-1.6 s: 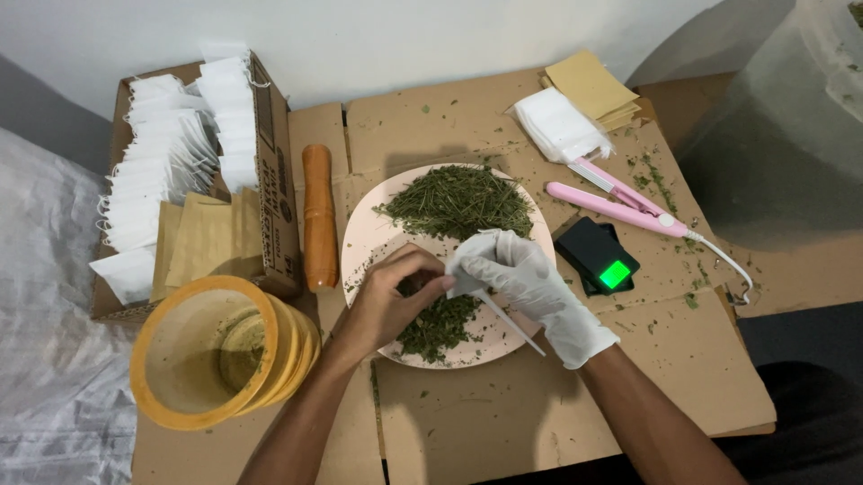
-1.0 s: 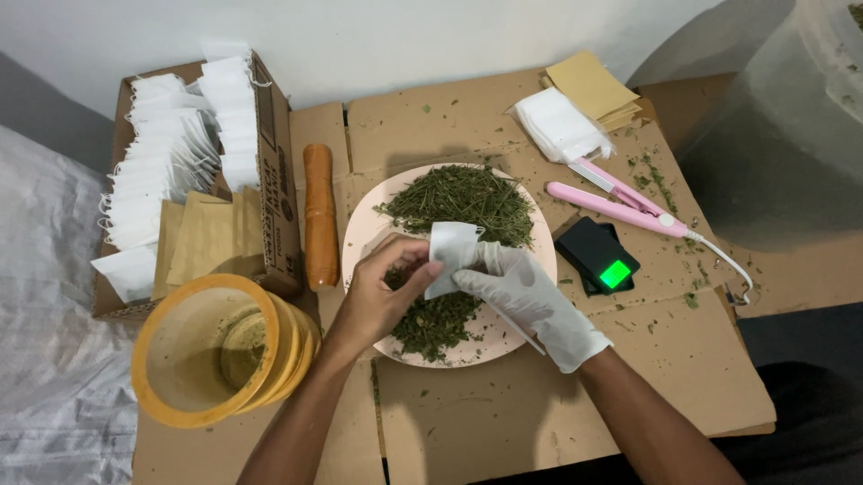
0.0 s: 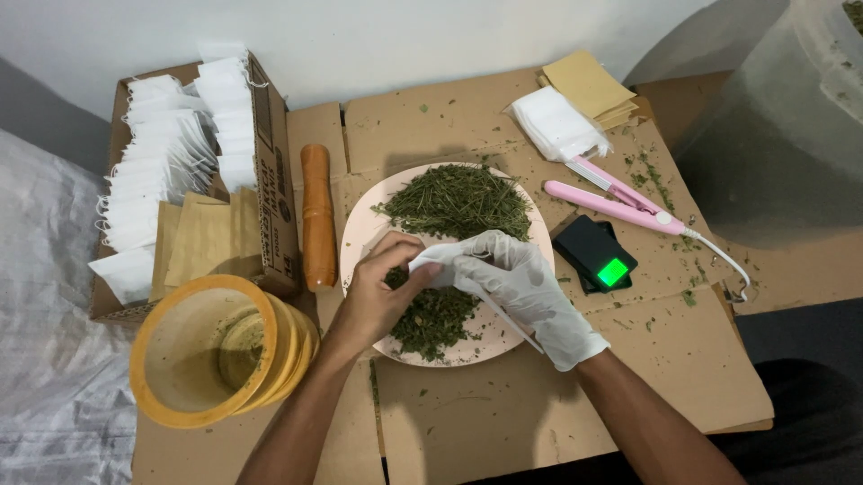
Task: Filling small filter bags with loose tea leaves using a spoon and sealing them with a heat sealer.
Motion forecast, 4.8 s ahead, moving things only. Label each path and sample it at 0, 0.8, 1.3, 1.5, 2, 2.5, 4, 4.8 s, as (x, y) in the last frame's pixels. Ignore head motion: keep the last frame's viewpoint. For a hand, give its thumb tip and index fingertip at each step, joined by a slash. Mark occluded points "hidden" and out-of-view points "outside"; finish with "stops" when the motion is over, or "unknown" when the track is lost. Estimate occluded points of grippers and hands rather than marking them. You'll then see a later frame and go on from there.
filled white filter bag: (437, 265) (446, 253) (447, 251) (450, 254) (452, 260) (452, 259) (458, 281) (598, 230)
left hand: (437, 266)/(436, 262) (432, 264)/(438, 252) (431, 261)/(437, 258) (429, 261)/(437, 259) (432, 266)/(434, 268) (433, 265)/(433, 267) (447, 288)/(452, 288) (434, 266)/(435, 256)
right hand: (447, 260)/(451, 248) (435, 280)/(440, 256) (449, 269)/(449, 255) (456, 265)/(455, 254) (432, 262)/(434, 248) (436, 286)/(435, 269) (443, 262)/(452, 251) (626, 193)/(669, 161)

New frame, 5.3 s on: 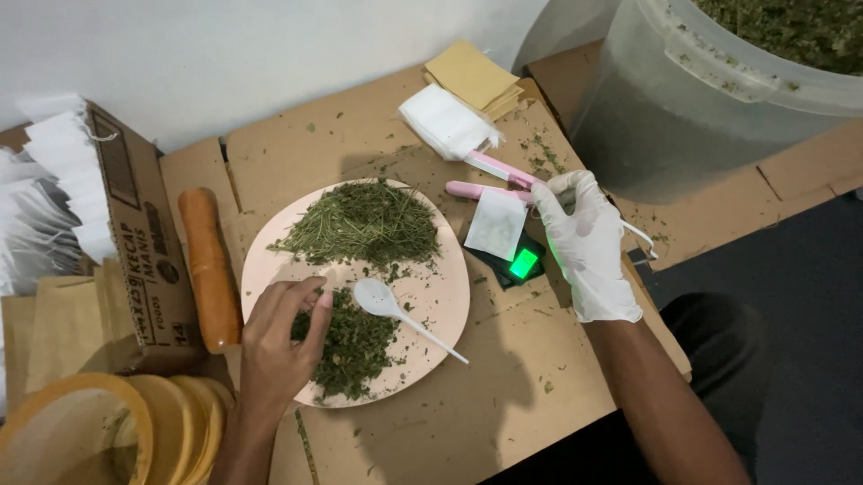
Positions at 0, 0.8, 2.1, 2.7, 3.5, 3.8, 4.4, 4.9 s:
filled white filter bag: (496, 224) (497, 217) (54, 227) (99, 235) (101, 236) (89, 242) stops
left hand: (326, 302)/(324, 283) (330, 295)/(333, 282) (23, 230)/(15, 222) (61, 241)/(64, 247) (76, 235)/(44, 190) (248, 222)/(235, 199) (455, 158)/(452, 142) (446, 143)/(447, 134)
right hand: (536, 185)/(547, 197) (511, 201)/(528, 176) (45, 214)/(66, 202) (88, 227)/(100, 216) (107, 212)/(76, 162) (295, 206)/(281, 177) (475, 165)/(473, 143) (469, 153)/(469, 142)

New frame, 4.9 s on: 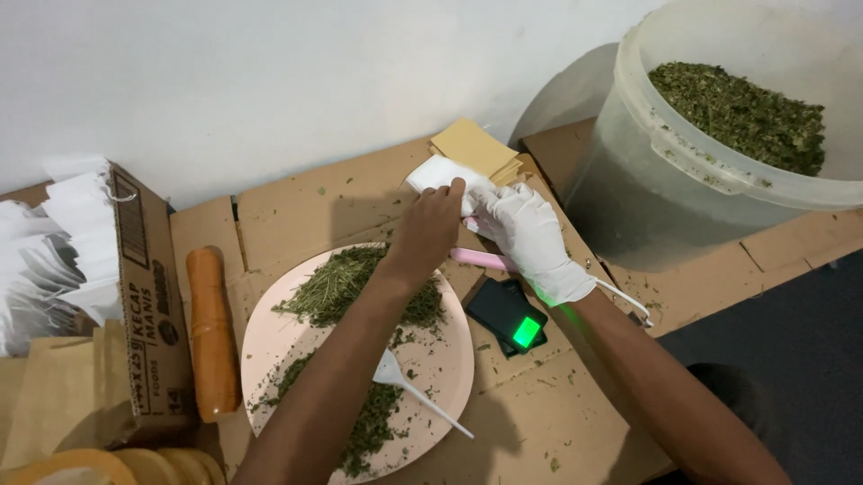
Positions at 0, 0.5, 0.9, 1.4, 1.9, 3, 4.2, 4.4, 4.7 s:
white filter bag: hidden hidden hidden (477, 203) (471, 270) (366, 364) (366, 360) (373, 357) (389, 372)
left hand: (453, 212)/(455, 204) (454, 211)/(457, 204) (453, 218)/(457, 209) (464, 222)/(467, 207) (459, 250)/(454, 223) (376, 363)/(366, 334) (364, 346)/(372, 334) (369, 349)/(376, 336) (384, 364)/(395, 353)
right hand: (475, 224)/(476, 213) (475, 218)/(483, 215) (462, 224)/(477, 223) (477, 225)/(480, 224) (509, 242)/(504, 244) (391, 346)/(385, 339) (405, 375)/(377, 341) (374, 382)/(371, 355) (384, 402)/(371, 375)

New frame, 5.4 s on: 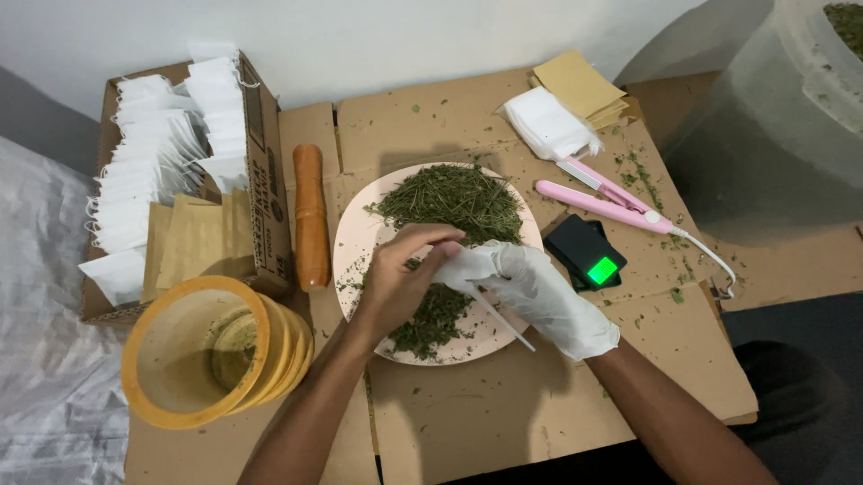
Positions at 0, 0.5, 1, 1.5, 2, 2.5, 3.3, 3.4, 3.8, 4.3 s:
white filter bag: (462, 267) (472, 269) (473, 270) (474, 276) (449, 252) (418, 248) (406, 259) (405, 259) (404, 252) (404, 250)
white plastic spoon: (489, 307) (489, 307) (489, 307) (489, 307) (489, 307) (498, 282) (513, 223) (507, 235) (518, 221) (533, 221)
left hand: (453, 246)/(465, 238) (463, 250)/(476, 252) (463, 251)/(473, 255) (501, 306)/(497, 245) (470, 272)/(458, 232) (441, 260)/(422, 224) (433, 263)/(411, 228) (433, 260)/(411, 228) (423, 250)/(407, 224) (417, 252)/(404, 223)
right hand: (451, 286)/(443, 267) (478, 290)/(464, 267) (453, 296)/(444, 260) (478, 293)/(475, 286) (489, 264)/(484, 247) (484, 304)/(491, 275) (511, 219)/(498, 212) (493, 224)/(496, 239) (503, 214)/(505, 214) (518, 209)/(515, 220)

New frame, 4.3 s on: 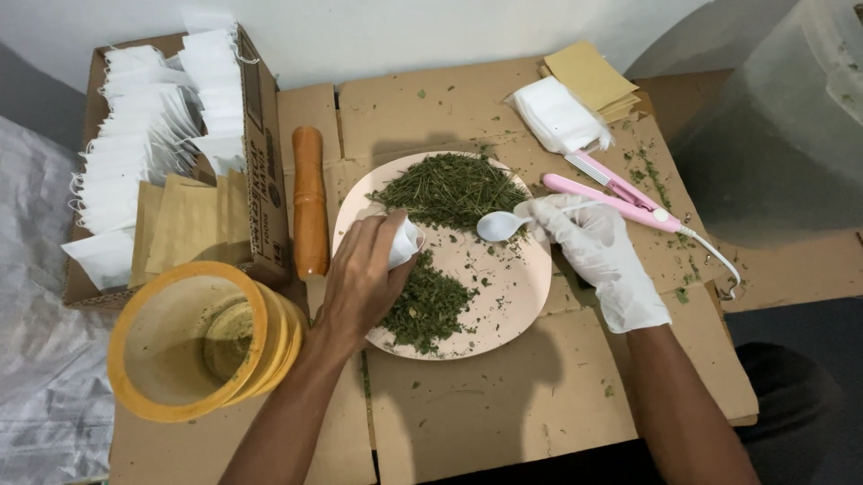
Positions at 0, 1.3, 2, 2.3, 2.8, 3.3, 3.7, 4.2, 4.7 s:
white plastic spoon: (537, 217) (497, 236) (511, 248) (495, 261) (504, 254) (515, 237) (500, 248) (505, 237) (515, 227)
left hand: (415, 247)/(403, 217) (442, 263)/(404, 210) (435, 265)/(411, 220) stops
right hand: (522, 205)/(518, 215) (482, 228)/(481, 233) (496, 232)/(503, 261) (479, 246)/(488, 271) (502, 254)/(503, 267) (501, 240)/(503, 256) (490, 245)/(487, 257) (494, 235)/(494, 247) (503, 219)/(502, 230)

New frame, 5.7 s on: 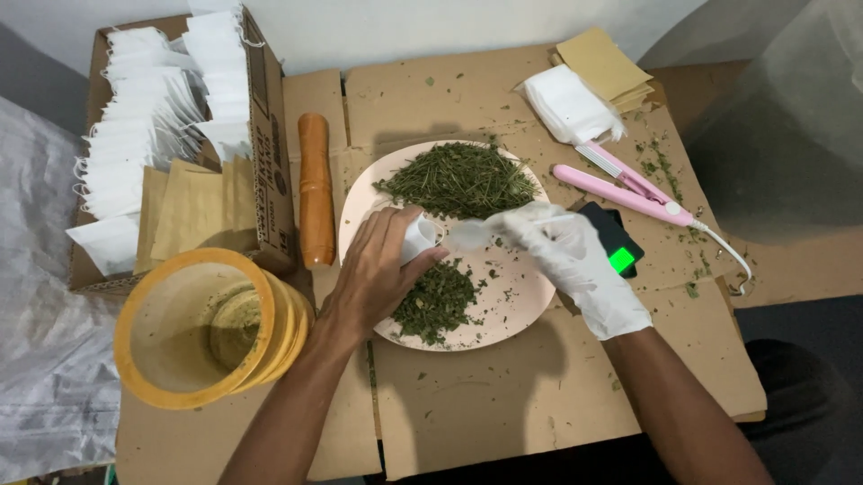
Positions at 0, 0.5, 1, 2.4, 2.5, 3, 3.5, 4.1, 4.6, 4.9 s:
white filter bag: (417, 238) (421, 236) (425, 237) (426, 237) (425, 237) (428, 236) (430, 238) (435, 240) (427, 234) (425, 235)
white plastic spoon: (511, 226) (512, 242) (523, 230) (540, 219) (533, 241) (506, 246) (536, 214) (463, 212) (540, 223) (506, 241)
right hand: (498, 216)/(494, 231) (507, 231)/(506, 249) (530, 210)/(518, 213) (535, 192)/(532, 213) (526, 214)/(529, 230) (502, 219)/(503, 239) (547, 171)/(531, 197) (440, 220)/(433, 226) (538, 208)/(535, 224) (513, 221)/(503, 234)

